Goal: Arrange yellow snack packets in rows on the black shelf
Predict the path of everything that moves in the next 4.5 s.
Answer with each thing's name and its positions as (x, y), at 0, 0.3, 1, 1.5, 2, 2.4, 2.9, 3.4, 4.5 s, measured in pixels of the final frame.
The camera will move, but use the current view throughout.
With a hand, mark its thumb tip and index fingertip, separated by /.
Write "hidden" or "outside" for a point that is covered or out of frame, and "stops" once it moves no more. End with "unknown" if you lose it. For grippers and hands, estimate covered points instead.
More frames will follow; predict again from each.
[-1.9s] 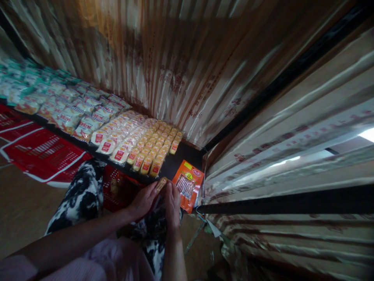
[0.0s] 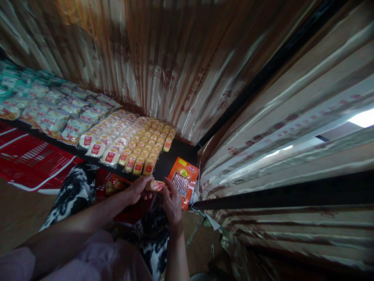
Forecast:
yellow snack packet with red label: (155, 186) (157, 184) (166, 176) (166, 176) (166, 175) (167, 172) (167, 169) (167, 164) (168, 155)
left hand: (156, 176)/(156, 188) (157, 171)/(159, 186) (164, 177)/(164, 179) (165, 177)/(162, 181) (163, 178)/(163, 177) (163, 177)/(166, 173) (163, 177)/(165, 171) (164, 174)/(164, 166) (167, 165)/(169, 161)
right hand: (166, 187)/(164, 179) (168, 187)/(165, 181) (170, 183)/(167, 182) (169, 183)/(166, 181) (168, 182)/(166, 181) (167, 178)/(167, 177) (167, 173)/(166, 173) (167, 169)/(166, 169) (169, 160)/(167, 160)

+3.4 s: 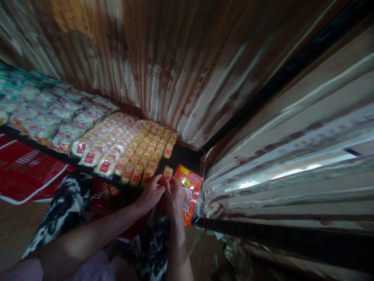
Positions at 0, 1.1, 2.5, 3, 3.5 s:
yellow snack packet with red label: (167, 174) (168, 163) (168, 154) stops
left hand: (163, 187)/(164, 176) (166, 175)/(169, 170) (169, 167)/(169, 159) (170, 168)/(170, 161) (170, 165)/(171, 159)
right hand: (167, 180)/(165, 180) (169, 169)/(167, 169) (169, 160)/(170, 157) (169, 161)/(169, 158) (174, 157)/(172, 152)

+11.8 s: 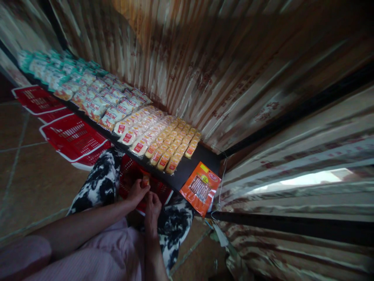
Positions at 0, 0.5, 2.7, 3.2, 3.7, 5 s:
right hand: (151, 192)/(146, 195) (154, 194)/(149, 196) (150, 191)/(149, 188) (151, 189)/(149, 186) (147, 192)/(145, 187) (148, 191)/(144, 191)

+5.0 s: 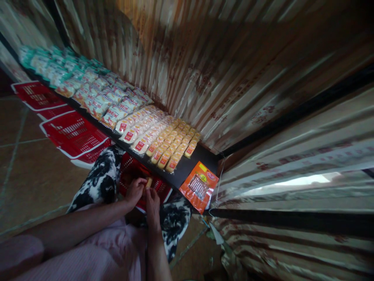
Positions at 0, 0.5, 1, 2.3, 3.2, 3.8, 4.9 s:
yellow snack packet with red label: (148, 184) (150, 185) (153, 185) (171, 182) (178, 177) (185, 172) (188, 165)
left hand: (141, 186)/(147, 183) (140, 186)/(145, 182) (142, 187)/(148, 184) (161, 183)/(167, 181) (167, 178)/(173, 176) (174, 179)/(180, 176) (183, 175)/(185, 170)

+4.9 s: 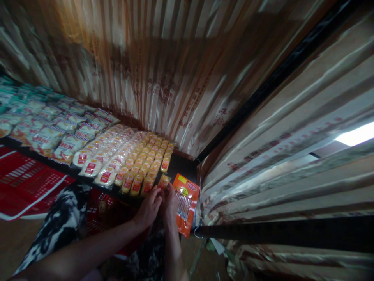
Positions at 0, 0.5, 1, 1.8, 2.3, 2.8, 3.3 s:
yellow snack packet with red label: (164, 183) (164, 179) (164, 175) (163, 171) stops
left hand: (159, 197)/(162, 190) (162, 195)/(165, 188) (163, 189)/(164, 183) (165, 184)/(167, 177) (165, 184)/(167, 177) (165, 184)/(166, 176) (167, 183)/(170, 175)

